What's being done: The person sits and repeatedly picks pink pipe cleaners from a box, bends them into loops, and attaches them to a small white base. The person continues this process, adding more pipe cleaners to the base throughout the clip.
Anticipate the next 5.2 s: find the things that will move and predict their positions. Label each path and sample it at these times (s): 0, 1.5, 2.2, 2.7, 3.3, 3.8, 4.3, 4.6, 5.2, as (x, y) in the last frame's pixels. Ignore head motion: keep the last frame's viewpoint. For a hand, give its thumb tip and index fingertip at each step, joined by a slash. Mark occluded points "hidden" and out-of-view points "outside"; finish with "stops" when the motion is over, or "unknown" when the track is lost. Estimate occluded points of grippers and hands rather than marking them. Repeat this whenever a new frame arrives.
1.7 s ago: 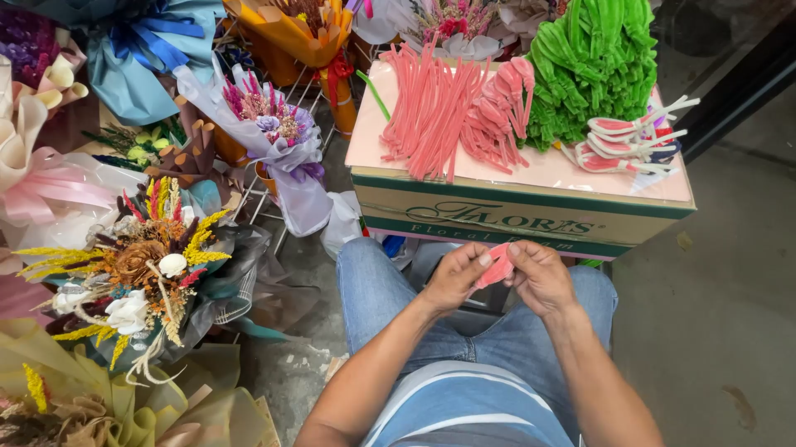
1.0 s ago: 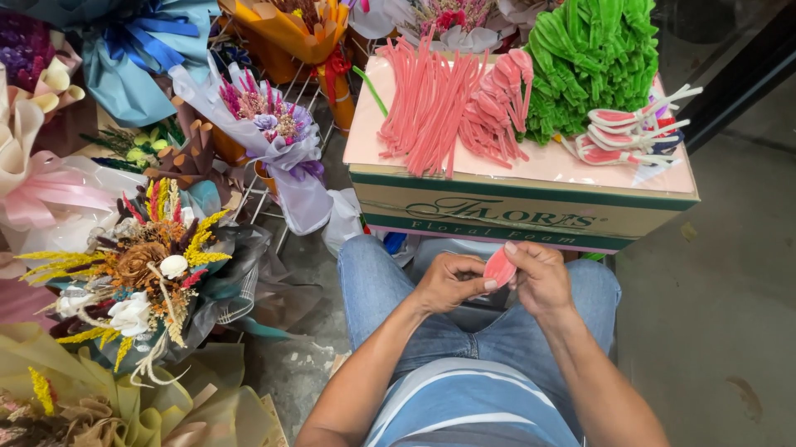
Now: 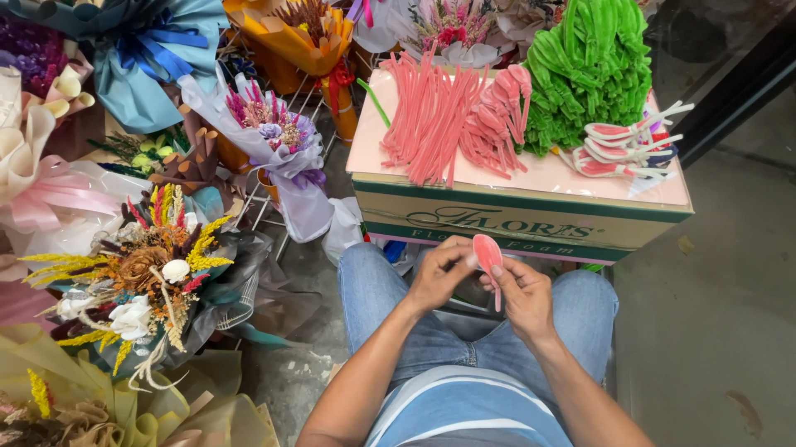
pink pipe cleaner petal: (488, 257) (481, 272) (488, 267) (490, 264) (490, 258) (493, 251) (489, 242) (493, 245) (490, 254)
left hand: (479, 259)/(483, 258) (480, 248)/(498, 257) (485, 238)/(496, 258) (485, 232)/(499, 246) (498, 231)/(493, 259) (500, 250)/(496, 267) (493, 247)/(491, 252) (497, 255)/(495, 256) (489, 229)/(490, 238)
right hand: (493, 263)/(486, 257) (477, 277)/(463, 287) (484, 274)/(471, 280) (488, 270)/(473, 273) (480, 275)/(472, 282) (482, 271)/(480, 289) (484, 282)/(479, 277) (491, 266)/(484, 261) (482, 272)/(476, 278)

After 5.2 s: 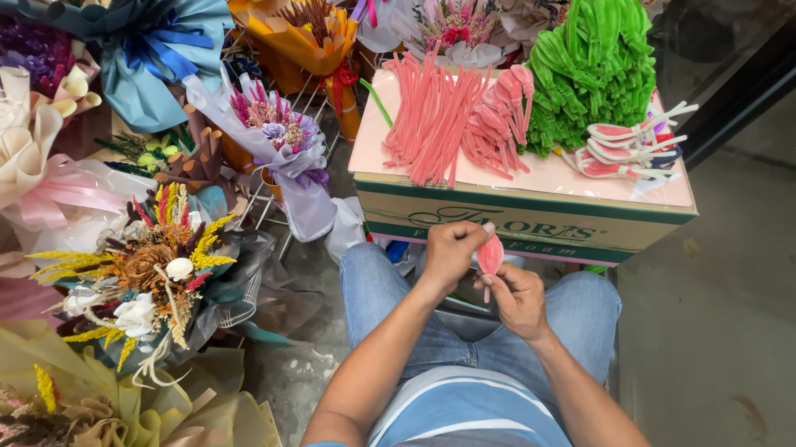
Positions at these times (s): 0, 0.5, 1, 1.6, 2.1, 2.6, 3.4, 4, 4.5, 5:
pink pipe cleaner petal: (490, 256) (491, 253) (497, 241) (490, 258) (500, 231) (523, 68) (523, 76) hidden hidden hidden
left hand: (489, 231)/(490, 240) (493, 230)/(502, 245) (503, 262)/(497, 263) (493, 237)/(492, 251) (505, 246)/(503, 248) (535, 77)/(524, 82) (464, 70)/(455, 84) (433, 116)/(434, 120) (434, 119)/(416, 102) (422, 77)/(416, 69)
right hand: (482, 274)/(477, 280) (486, 270)/(477, 270) (484, 273)/(481, 273) (482, 282)/(476, 287) (502, 260)/(493, 270) (485, 292)/(479, 287) (499, 300)/(491, 294) stops

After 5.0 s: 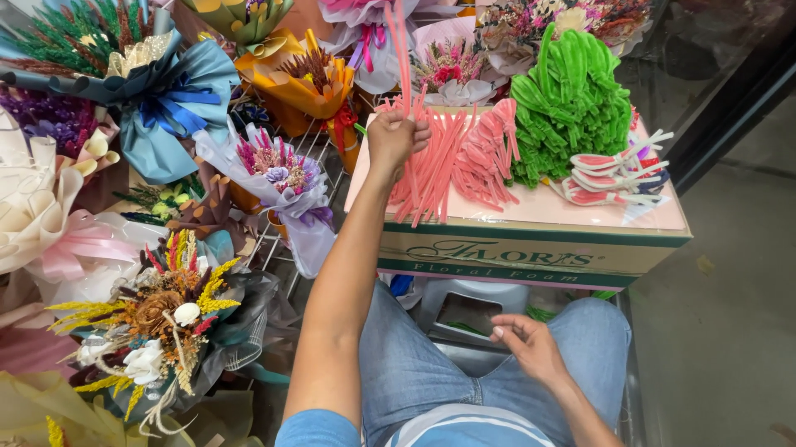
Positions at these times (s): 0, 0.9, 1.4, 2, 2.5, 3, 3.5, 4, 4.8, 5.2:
pink pipe cleaner: (405, 87) (505, 274) (511, 303) (480, 294) (483, 282) (485, 305) (480, 305) (485, 301) (474, 286) (477, 288)
pink pipe cleaner: (403, 87) (510, 274) (517, 302) (483, 296) (487, 280) (494, 306) (484, 306) (492, 302) (479, 286) (482, 288)
left hand: (411, 119)/(405, 113) (489, 292)/(490, 287) (489, 307)/(496, 321) (474, 295)/(468, 298) (473, 285)/(475, 284) (489, 289)/(493, 291) (483, 287)/(486, 288) (489, 294)/(490, 294) (475, 274)/(476, 275) (479, 275)/(481, 276)
right hand: (497, 329)/(491, 321) (497, 279)/(493, 272) (493, 308)/(493, 308) (495, 308)/(492, 280) (500, 283)/(489, 283) (494, 265)/(485, 261) (476, 266)/(470, 262) (486, 263)/(484, 261) (480, 299)/(472, 300) (478, 298)/(471, 300)

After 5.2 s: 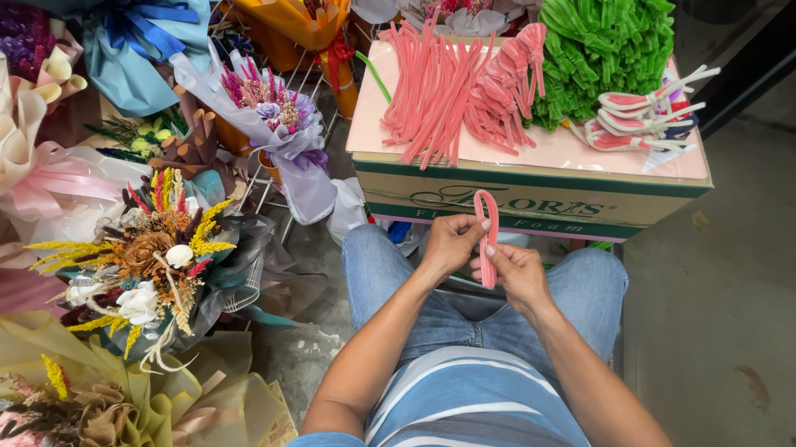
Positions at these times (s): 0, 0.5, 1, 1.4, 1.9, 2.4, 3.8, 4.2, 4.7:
pink pipe cleaner: (486, 236) (485, 239) (496, 236) (491, 234) (497, 226) (497, 233) (496, 245) (498, 277) (511, 256)
pink pipe cleaner: (493, 236) (490, 236) (500, 233) (495, 230) (501, 227) (501, 236) (500, 245) (501, 277) (515, 258)
left hand: (490, 222)/(492, 223) (473, 217)/(473, 217) (468, 225)/(471, 227) (481, 229)/(483, 226) (472, 227)/(475, 224) (486, 239)/(486, 234) (491, 252)/(494, 253) (493, 276)/(483, 273) (492, 228)/(488, 223)
right hand: (487, 246)/(479, 248) (502, 256)/(494, 263) (524, 259)/(530, 231) (485, 247)/(505, 211) (541, 234)/(552, 222) (528, 233)/(510, 234) (495, 251)/(499, 251) (498, 272)/(493, 279) (499, 243)/(488, 234)

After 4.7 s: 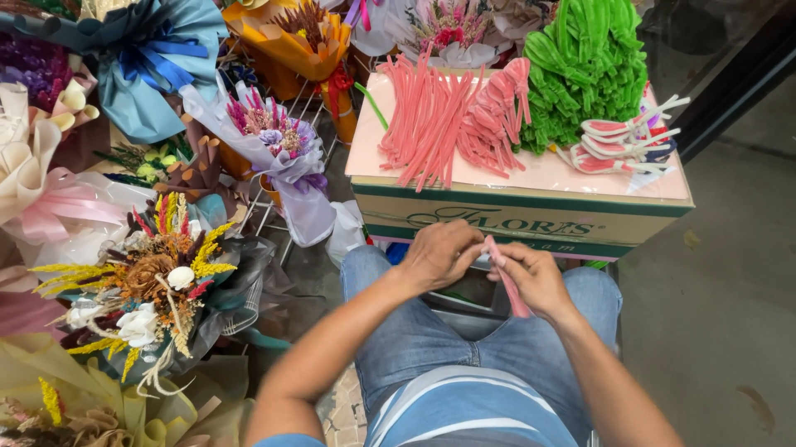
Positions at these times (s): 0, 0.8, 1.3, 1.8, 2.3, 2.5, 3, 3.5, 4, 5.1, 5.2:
pink pipe cleaner: (505, 274) (491, 287) (491, 293) (485, 298) (484, 288) (491, 292) (486, 295) (483, 283) (488, 284) (482, 281) (483, 280)
pink pipe cleaner: (509, 276) (496, 287) (496, 293) (492, 298) (488, 284) (492, 292) (490, 297) (533, 285) (526, 332) (525, 344) (528, 343)
left hand: (486, 247)/(482, 242) (486, 271)/(486, 270) (484, 274)/(484, 274) (485, 273)/(486, 264) (483, 274)/(486, 259) (489, 273)/(484, 254) (481, 270)/(485, 250) (471, 263)/(478, 248) (481, 262)/(480, 249) (471, 235)/(474, 236) (468, 234)/(473, 236)
right hand: (493, 262)/(483, 253) (495, 255)/(495, 249) (489, 259)/(490, 253) (493, 257)/(495, 243) (499, 255)/(499, 246) (495, 255)/(496, 245) (494, 257)/(496, 245) (561, 241)/(555, 230) (488, 268)/(480, 274) (478, 284)/(472, 296) (481, 283)/(473, 295)

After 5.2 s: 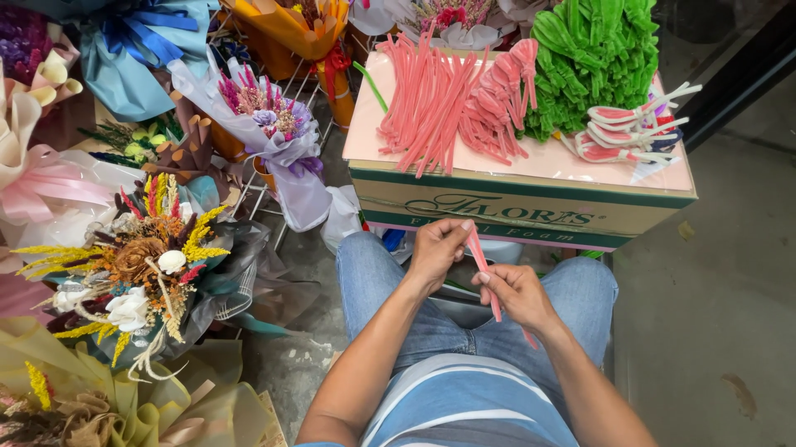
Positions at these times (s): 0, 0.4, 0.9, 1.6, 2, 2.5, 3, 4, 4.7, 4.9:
pink pipe cleaner: (483, 269) (488, 252) (490, 280) (489, 249) (505, 247) (506, 249) (492, 257) (490, 259) (487, 251) (486, 259)
pink pipe cleaner: (527, 334) (513, 323) (496, 310) (509, 305) (526, 304) (518, 302) (573, 277) (494, 298) (513, 315) hidden
left hand: (469, 223)/(473, 225) (474, 240)/(480, 239) (481, 240)/(490, 238) (491, 245)/(492, 244) (493, 258)/(498, 258) (484, 259)/(489, 258) (482, 260)/(476, 265) (489, 254)/(494, 254) (481, 238)/(478, 235) (478, 249)/(476, 247)
right hand: (481, 273)/(473, 284) (486, 263)/(490, 244) (483, 254)/(473, 267) (486, 257)/(479, 259) (501, 249)/(502, 256) (508, 247)/(506, 259) (497, 263)/(492, 264) (495, 241)/(490, 244) (491, 257)/(481, 275) (493, 265)/(487, 282)

